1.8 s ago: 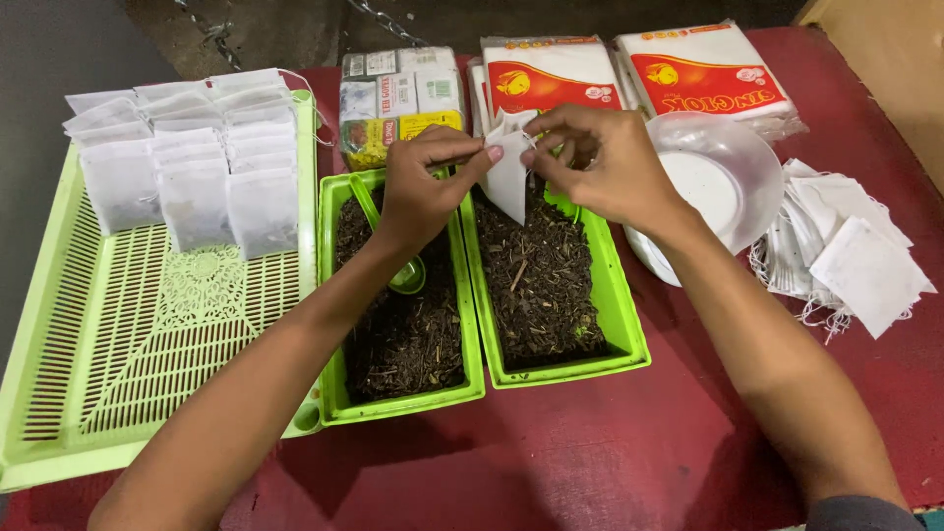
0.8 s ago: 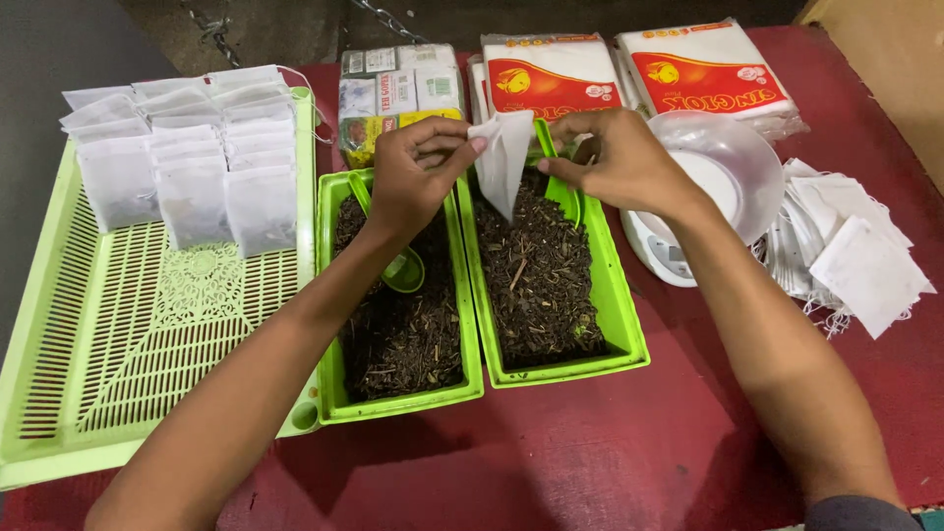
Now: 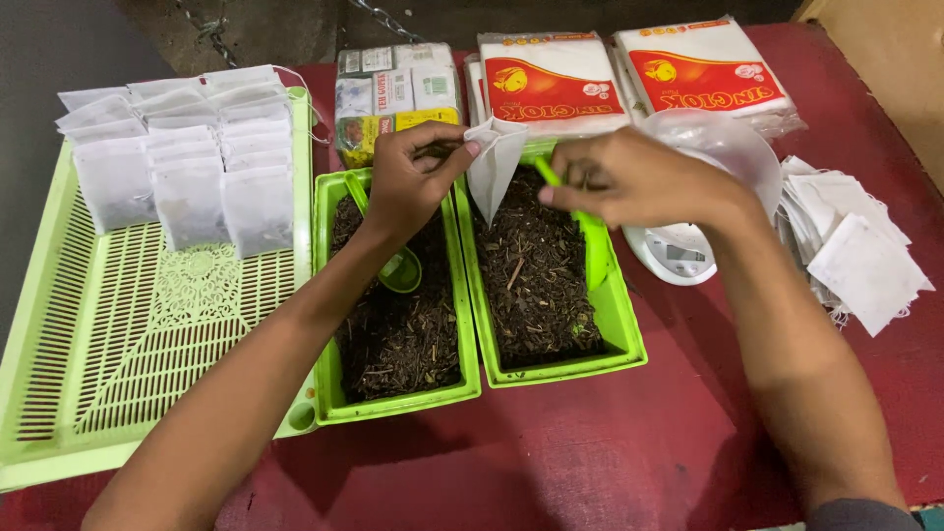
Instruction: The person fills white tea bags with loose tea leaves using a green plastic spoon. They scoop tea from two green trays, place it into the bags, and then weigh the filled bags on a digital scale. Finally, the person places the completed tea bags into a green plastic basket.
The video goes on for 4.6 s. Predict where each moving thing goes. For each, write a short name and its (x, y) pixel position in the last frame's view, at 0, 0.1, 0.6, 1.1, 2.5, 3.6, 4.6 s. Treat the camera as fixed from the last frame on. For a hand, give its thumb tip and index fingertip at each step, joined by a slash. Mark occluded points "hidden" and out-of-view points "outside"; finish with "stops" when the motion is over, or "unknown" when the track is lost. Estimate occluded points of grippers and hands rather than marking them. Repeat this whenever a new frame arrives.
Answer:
green plastic soup spoon: (586, 233) (578, 254) (559, 197) (546, 167) (546, 180) (549, 162) (538, 170)
right hand: (554, 203)/(558, 194) (546, 237)/(556, 225) (537, 168)/(543, 152) (540, 156)/(556, 138) (539, 143)/(568, 143) (554, 131)/(577, 132) (555, 131)/(560, 140)

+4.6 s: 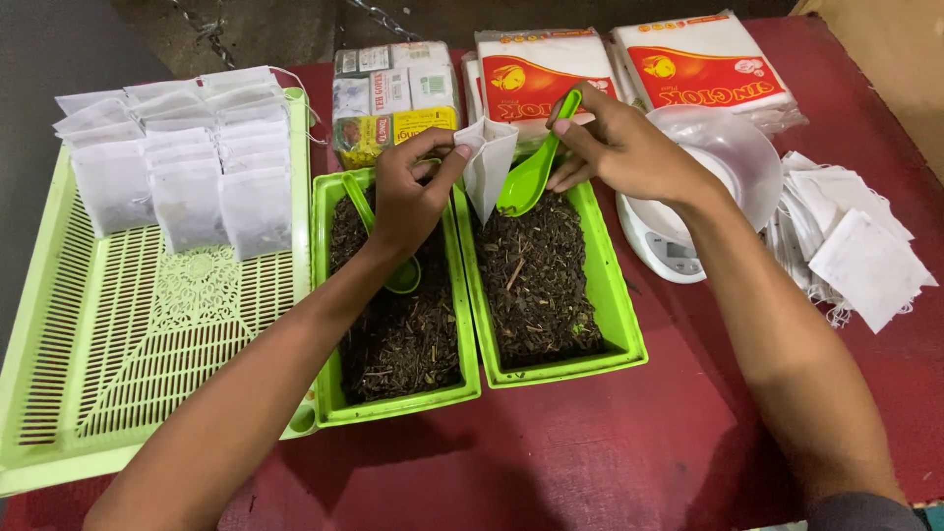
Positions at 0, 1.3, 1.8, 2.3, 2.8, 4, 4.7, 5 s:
green plastic soup spoon: (534, 168) (550, 84) (559, 124) (538, 144) (545, 155) (551, 177) (569, 245) (560, 199)
left hand: (468, 151)/(473, 147) (487, 155)/(483, 141) (469, 141)/(475, 139) stops
right hand: (553, 128)/(559, 137) (592, 77)/(593, 58) (575, 109)/(590, 101) (554, 129)/(550, 126) (560, 134)/(565, 133) (545, 160)/(563, 156) (539, 211)/(546, 202) (539, 170)/(545, 152)

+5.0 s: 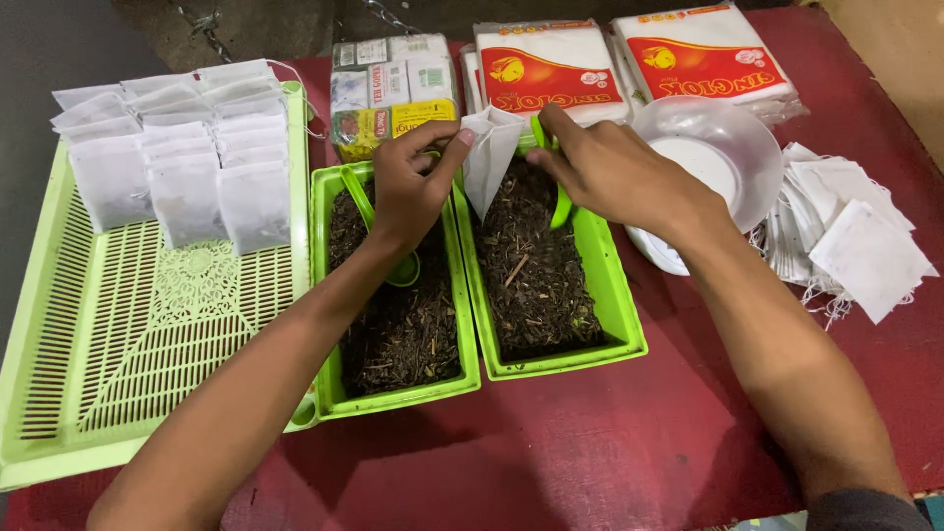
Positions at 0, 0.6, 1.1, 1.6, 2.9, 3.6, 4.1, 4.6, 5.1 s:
white drawstring tea bag: (490, 156) (473, 139) (461, 134) (466, 143) (473, 150) (475, 151) (458, 137) (459, 134) (470, 146)
green plastic soup spoon: (561, 192) (543, 154) (517, 184) (573, 180) (562, 136) (523, 150) (516, 152) (545, 172) (572, 279)
left hand: (470, 129)/(477, 129) (449, 123)/(449, 122) (437, 116)/(436, 117) (444, 122)/(442, 125) (451, 126)/(449, 126) (452, 128)/(452, 123) (433, 116)/(434, 120) (432, 118)/(432, 114) (448, 125)/(445, 127)
right hand: (539, 162)/(546, 145) (541, 137)/(562, 120) (509, 138)/(522, 148) (581, 136)/(564, 132) (562, 130)/(566, 122) (521, 153)/(531, 144) (526, 150)/(518, 144) (551, 167)/(560, 171) (528, 254)/(574, 258)

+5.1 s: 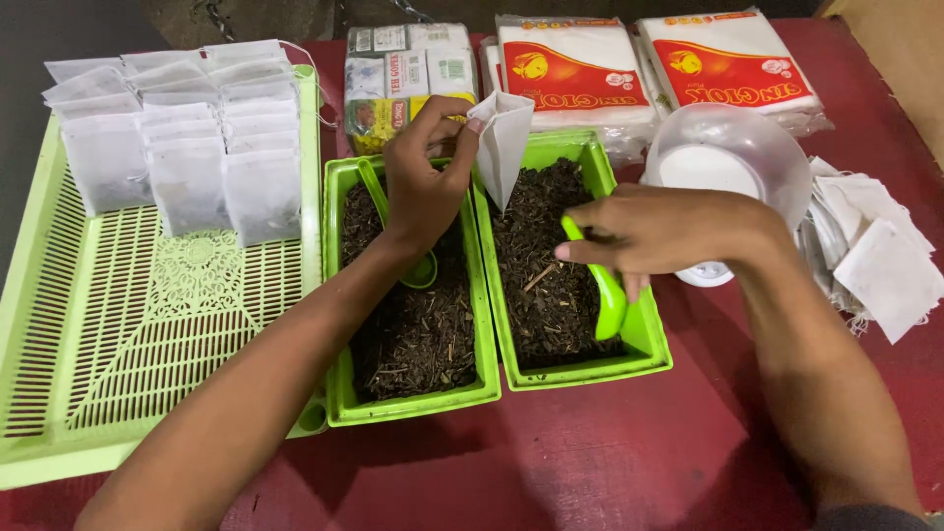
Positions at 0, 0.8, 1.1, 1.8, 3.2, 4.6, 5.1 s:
white drawstring tea bag: (501, 145) (505, 148) (505, 150) (505, 150) (516, 165) (509, 153) (511, 160)
green plastic soup spoon: (603, 289) (583, 175) (595, 159) (565, 195) (588, 87) (606, 160) (598, 149)
left hand: (481, 121)/(476, 123) (482, 124)/(478, 123) (483, 124)/(480, 122) (481, 125)/(479, 125) (497, 138)/(502, 134) (489, 126)/(488, 128) (490, 134)/(492, 132)
right hand: (558, 260)/(605, 266) (578, 180)/(595, 173) (597, 153)/(616, 144) (564, 163)/(574, 166) (642, 78)/(630, 77) (618, 103)/(614, 128) (642, 80)/(639, 103)

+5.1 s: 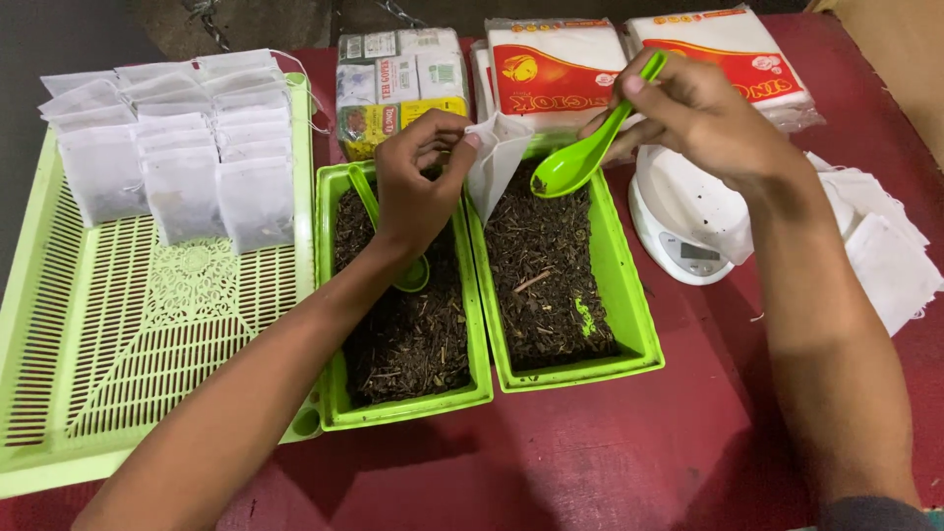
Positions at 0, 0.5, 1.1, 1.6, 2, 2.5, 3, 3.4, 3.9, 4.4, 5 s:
green plastic soup spoon: (584, 149) (586, 91) (592, 83) (561, 200) (557, 199) (550, 209) (553, 185) (548, 184) (537, 201) (557, 211) (550, 216)
left hand: (475, 137)/(477, 135) (492, 147)/(493, 135) (471, 127)/(477, 122) stops
right hand: (625, 79)/(623, 102) (648, 51)/(636, 53) (621, 77)/(616, 54) (557, 175)/(587, 169) (553, 179)/(577, 171) (542, 192)/(564, 179) (561, 153)/(569, 152) (560, 171)/(548, 164) (551, 189)/(525, 183) (568, 191)/(554, 186) (560, 167)/(550, 178)

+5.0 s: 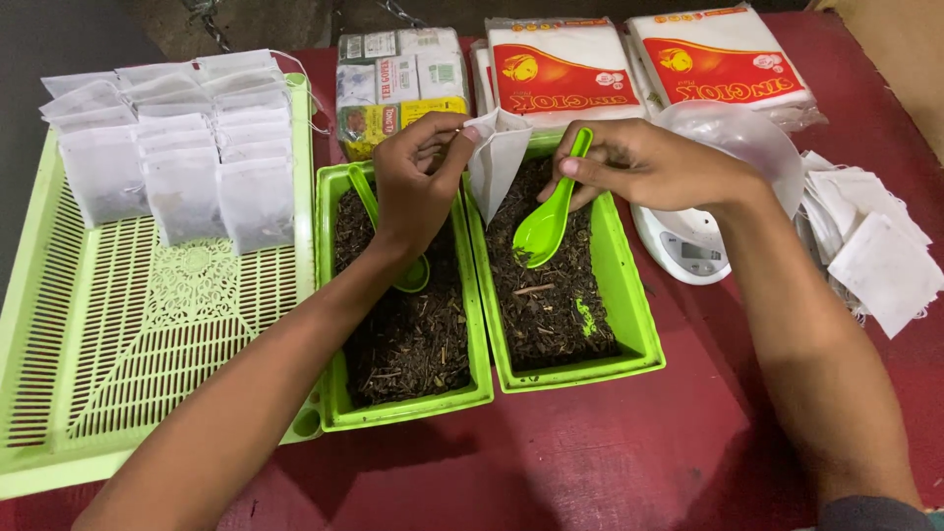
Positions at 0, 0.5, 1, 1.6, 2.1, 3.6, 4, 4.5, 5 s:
white drawstring tea bag: (497, 159) (502, 163) (511, 174) (502, 148) (509, 178) (515, 131) (522, 131) (518, 115) (521, 110)
green plastic soup spoon: (550, 215) (570, 161) (588, 84) (599, 188) (584, 276) stops
left hand: (469, 127)/(479, 121) (482, 138)/(486, 131) (496, 146)/(500, 128) (478, 129)/(485, 110) (502, 159)/(520, 128) (525, 174)/(516, 159) (520, 172)/(510, 151) (520, 170)/(511, 141) (507, 160)/(501, 147)
right hand: (559, 167)/(550, 178) (607, 108)/(601, 121) (645, 56)/(637, 49) (609, 150)/(613, 141) (536, 206)/(533, 190) (532, 156)/(524, 135) (527, 167)/(519, 146) (531, 160)/(519, 146) (526, 164)/(528, 142)

